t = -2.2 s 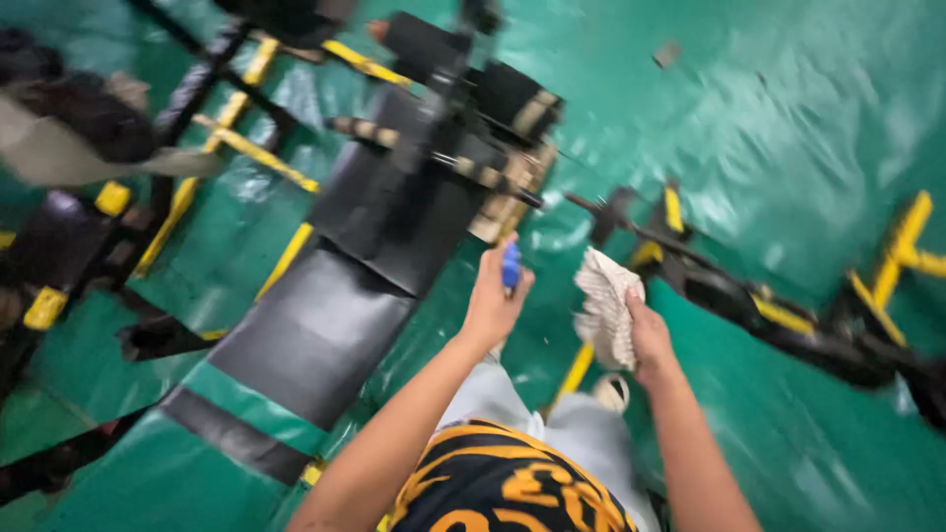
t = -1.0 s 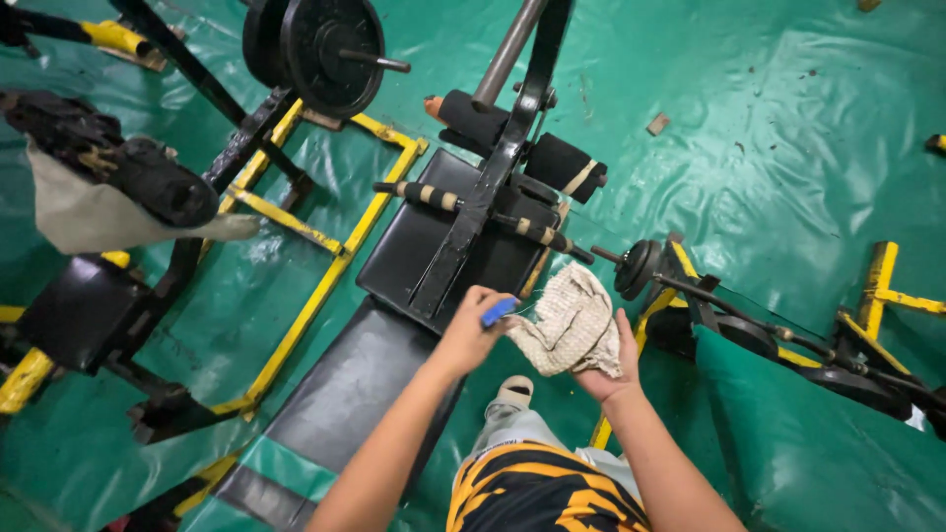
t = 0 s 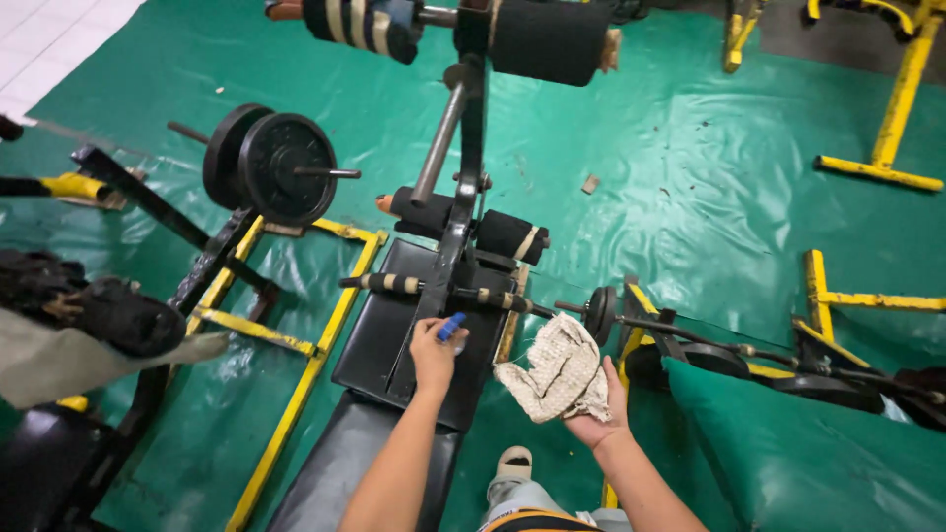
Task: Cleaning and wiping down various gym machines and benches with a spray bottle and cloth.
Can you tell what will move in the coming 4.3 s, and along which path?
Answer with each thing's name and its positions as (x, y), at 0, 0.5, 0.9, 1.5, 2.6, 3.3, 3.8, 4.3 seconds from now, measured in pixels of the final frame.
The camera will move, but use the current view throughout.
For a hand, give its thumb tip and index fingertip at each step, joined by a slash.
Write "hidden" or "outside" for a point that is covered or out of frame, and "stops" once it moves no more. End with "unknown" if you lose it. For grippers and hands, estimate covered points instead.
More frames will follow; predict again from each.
clear spray bottle with blue nozzle: (452, 332) (450, 325) (449, 326) (431, 334) stops
off-white cleaning cloth: (557, 371) (573, 374) (573, 369) (680, 368) (792, 473) (769, 454) (733, 419) (871, 509)
left hand: (466, 334)/(452, 324) (466, 322)/(445, 307) (473, 324)/(444, 299) (667, 415)/(676, 385) (813, 507)/(809, 465) (766, 471)/(740, 436) (748, 447)/(704, 408) outside/(938, 511)
right hand: (604, 355)/(567, 343) (621, 359)/(584, 345) (623, 355)/(585, 341) (719, 374)/(681, 347) (875, 496)/(874, 462) (862, 489)/(859, 462) (865, 491)/(866, 466) outside

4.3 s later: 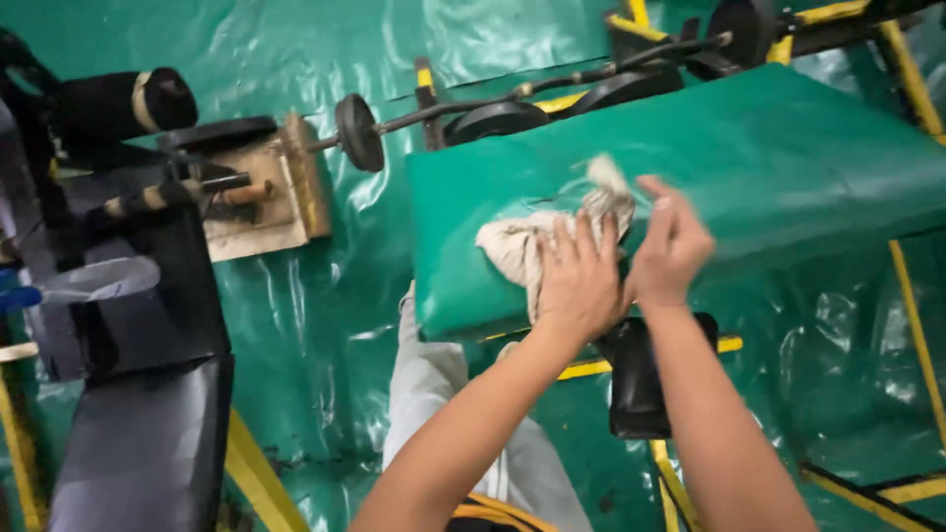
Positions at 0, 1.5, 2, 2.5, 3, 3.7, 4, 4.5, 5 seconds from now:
off-white cleaning cloth: (550, 239) (595, 180) (527, 125) (659, 121) (792, 161) (840, 106) (881, 111) outside outside
left hand: (625, 259)/(608, 207) (622, 214)/(621, 172) (561, 128)/(550, 130) (652, 147)/(635, 77) (792, 195)/(783, 136) (857, 114)/(838, 104) (863, 98)/(873, 75) outside (886, 216)/(935, 207)
right hand: (665, 199)/(647, 184) (659, 194)/(697, 158) (659, 182)/(675, 145) (779, 162)/(791, 137) (869, 141)/(911, 113) (912, 142)/(914, 126) (914, 158)/(917, 141) (927, 185)/outside outside

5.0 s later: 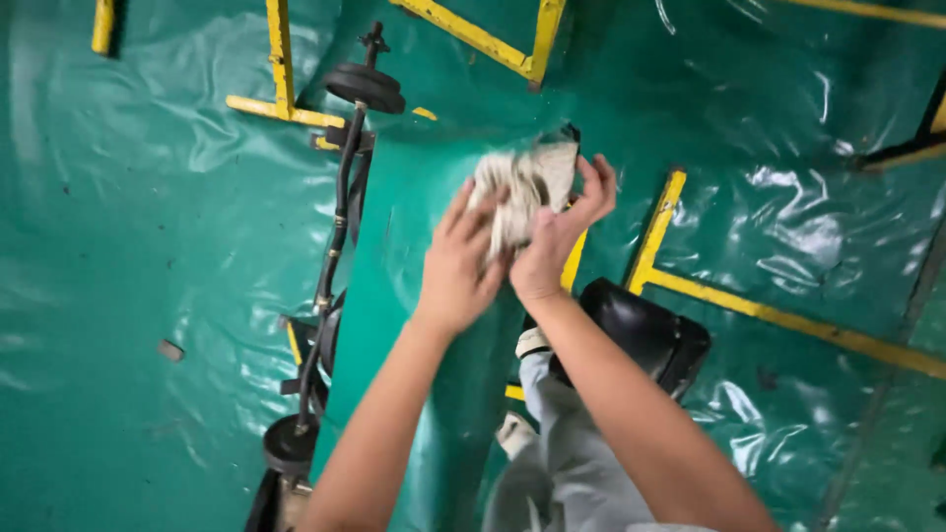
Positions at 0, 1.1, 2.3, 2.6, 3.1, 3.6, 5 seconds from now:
off-white cleaning cloth: (520, 192) (455, 486) (531, 159) (517, 184) (500, 355) (530, 265) (397, 531)
left hand: (501, 261)/(513, 220) (392, 498)/(400, 465) (497, 334)/(475, 289) (482, 333)/(459, 289) (491, 360)/(438, 301) (496, 352)/(449, 302) outside
right hand: (545, 209)/(583, 162) (422, 495)/(466, 449) (548, 152)/(590, 125) (515, 174)/(570, 131) (486, 389)/(507, 327) (528, 274)/(527, 249) outside/(363, 510)

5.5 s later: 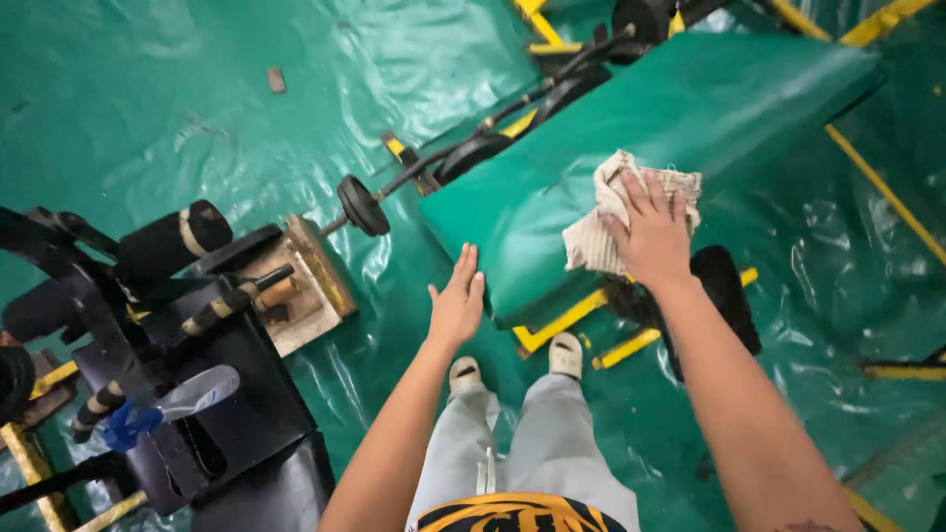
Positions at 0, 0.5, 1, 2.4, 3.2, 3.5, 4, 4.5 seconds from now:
off-white cleaning cloth: (628, 211) (639, 181) (556, 209) (509, 207) (619, 139) (648, 119) (723, 65) (822, 45)
left hand: (481, 277)/(472, 247) (481, 223)/(507, 203) (488, 204)/(538, 165) (501, 211)/(508, 204) (610, 168)/(618, 127) (656, 134)/(643, 102) (737, 102)/(735, 63) (849, 63)/(855, 8)
right hand: (603, 219)/(618, 180) (742, 126)/(689, 113) (554, 253)/(541, 196) (516, 245)/(515, 228) (616, 162)/(691, 143) (618, 169)/(689, 139) (620, 163)/(702, 138) (625, 156)/(702, 141)

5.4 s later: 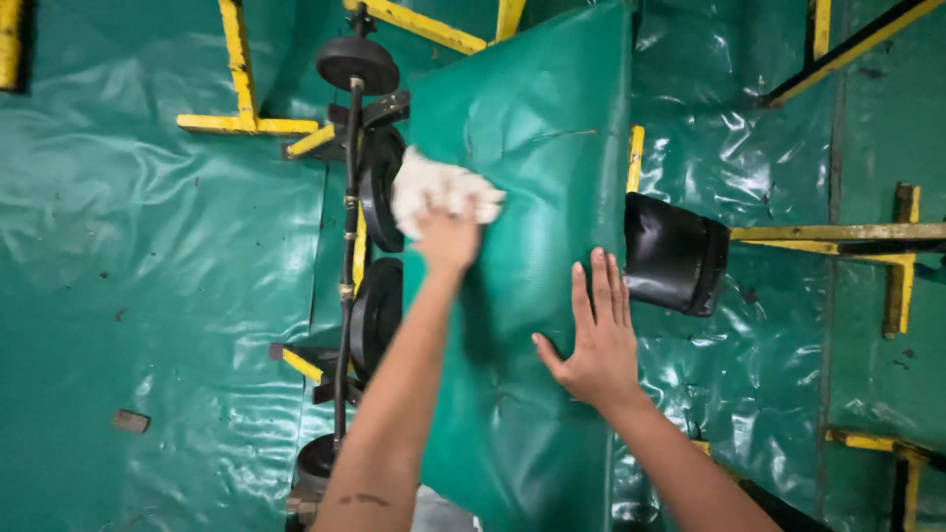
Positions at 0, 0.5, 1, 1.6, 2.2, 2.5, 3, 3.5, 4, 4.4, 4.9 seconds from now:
off-white cleaning cloth: (440, 195) (412, 310) (487, 286) (589, 429) (621, 458) (591, 443) outside outside outside (584, 464) (526, 392)
left hand: (474, 199)/(440, 181) (413, 313)/(404, 289) (519, 341)/(493, 296) (603, 461)/(582, 429) (544, 479)/(536, 446) (487, 446)/(482, 421) outside/(652, 529) outside outside (426, 453)/(417, 415) (579, 410)/(488, 389)
right hand: (535, 337)/(579, 263) (538, 337)/(582, 267) (541, 340)/(582, 268) (585, 311)/(580, 271) (666, 443)/(642, 428) (735, 491)/(716, 465) outside (769, 475)/(788, 444) outside (733, 427)/(728, 404) (583, 390)/(599, 354)

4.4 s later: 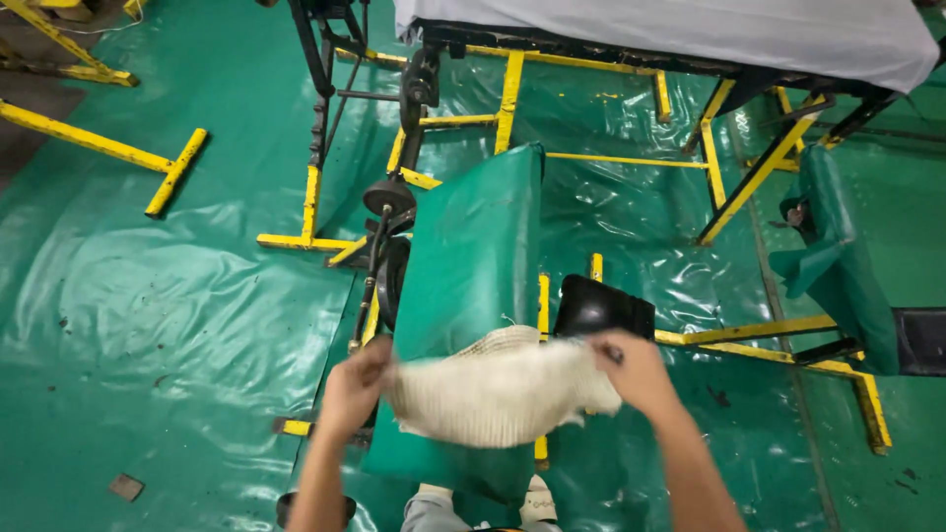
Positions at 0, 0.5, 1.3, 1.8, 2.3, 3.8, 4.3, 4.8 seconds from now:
off-white cleaning cloth: (500, 389) (475, 378) (547, 349) (495, 357) (495, 293) (438, 413) (444, 445) outside
left hand: (391, 377)/(389, 353) (509, 378)/(445, 370) (501, 330)/(530, 335) (538, 399)/(500, 345) (535, 327)/(521, 274) (463, 462)/(451, 412) (428, 463)/(449, 454) outside
right hand: (596, 356)/(593, 342) (519, 381)/(537, 366) (595, 336)/(574, 329) (563, 371)/(564, 364) (544, 346)/(551, 337) (535, 298)/(538, 287) (475, 409)/(462, 391) outside

